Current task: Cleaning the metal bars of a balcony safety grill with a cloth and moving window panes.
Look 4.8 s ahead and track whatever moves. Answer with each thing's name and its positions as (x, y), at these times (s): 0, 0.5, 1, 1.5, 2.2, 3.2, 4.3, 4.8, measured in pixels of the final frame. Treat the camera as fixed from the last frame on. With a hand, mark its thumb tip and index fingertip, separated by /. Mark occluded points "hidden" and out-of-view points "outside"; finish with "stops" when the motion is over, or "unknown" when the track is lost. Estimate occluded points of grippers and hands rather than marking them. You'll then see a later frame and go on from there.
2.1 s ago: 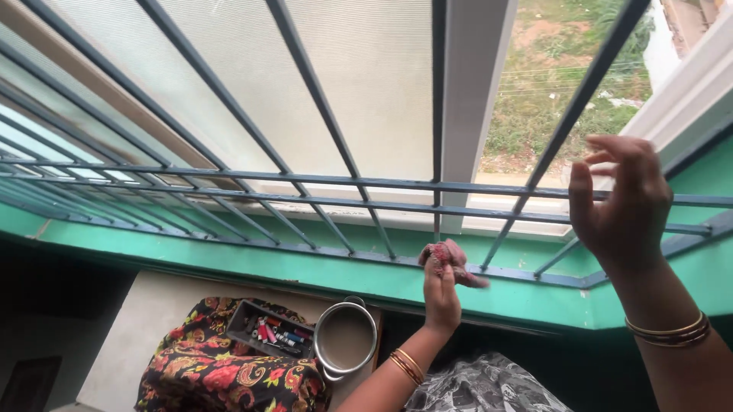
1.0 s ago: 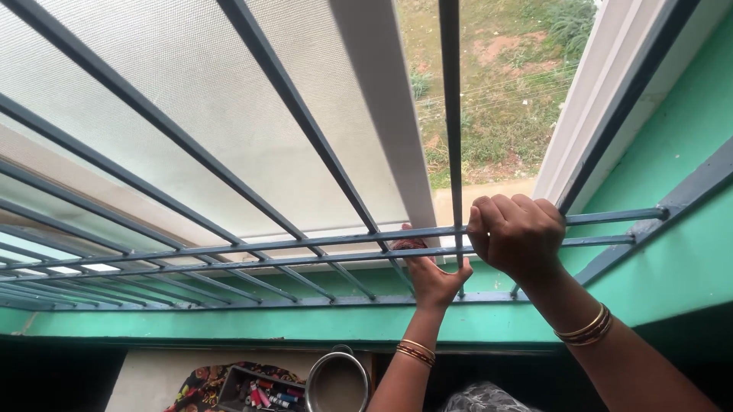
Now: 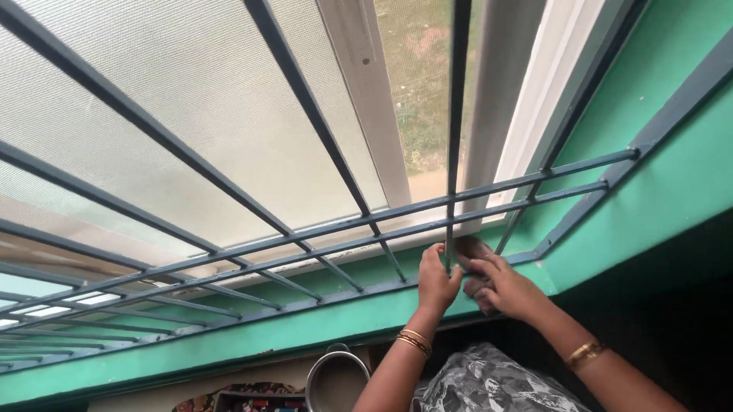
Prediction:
reddish-pink cleaning cloth: (478, 278) (535, 236) (556, 197) (538, 187) (545, 203) (421, 14) (337, 53) (319, 134)
sliding mesh window screen with pale frame: (304, 132) (315, 120) (315, 96) (317, 102) (288, 87) stops
left hand: (458, 266)/(442, 244) (514, 264)/(467, 219) (540, 213)/(466, 181) (544, 202)/(482, 170) (546, 241)/(537, 206) (324, 130)/(276, 107) (330, 139)/(276, 93) (305, 139)/(273, 118)
right hand: (485, 284)/(477, 265) (546, 253)/(555, 246) (597, 136)/(604, 131) (575, 146)/(572, 159) (588, 122)/(580, 139) (345, 56)/(318, 2) (314, 63)/(311, 27) (280, 160)/(260, 152)

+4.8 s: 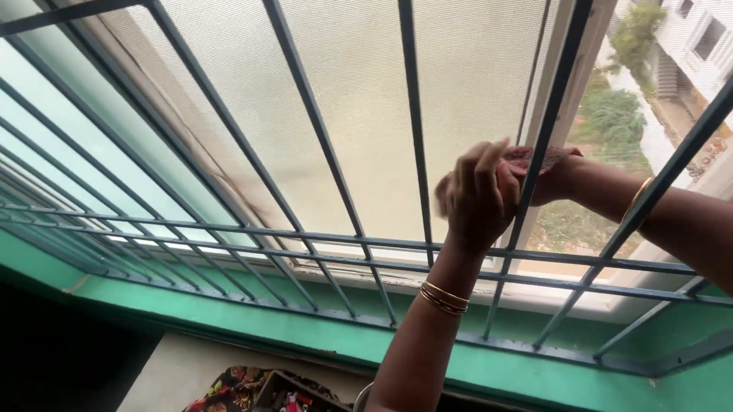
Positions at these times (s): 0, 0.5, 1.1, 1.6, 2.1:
reddish-pink cleaning cloth: (521, 162) (513, 116) (537, 97) (372, 145) (471, 205)
left hand: (501, 164)/(490, 139) (528, 167)/(517, 149) (541, 118)/(508, 76) (395, 95)/(414, 87) (486, 188)/(494, 207)
right hand: (476, 174)/(458, 163) (485, 150)/(477, 136) (598, 89)/(594, 63) (583, 90)/(566, 94) unknown

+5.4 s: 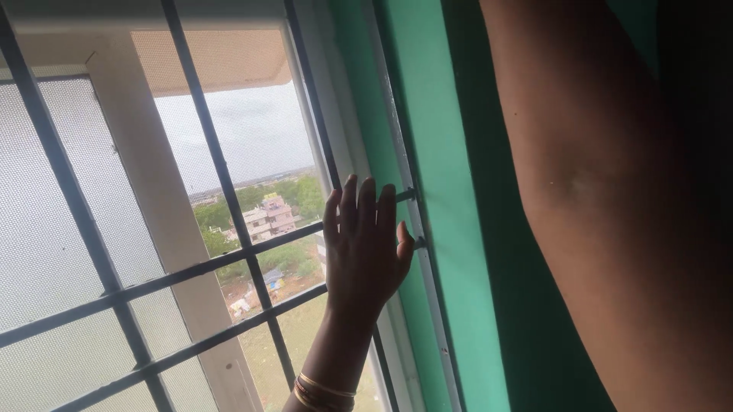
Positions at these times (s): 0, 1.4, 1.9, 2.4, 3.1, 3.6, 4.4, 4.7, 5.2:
reddish-pink cleaning cloth: hidden hidden hidden (421, 352) outside outside outside outside outside
left hand: (396, 220)/(381, 183) (380, 143)/(362, 122) (373, 162)/(361, 133) (374, 401)/(357, 348) outside outside outside outside outside

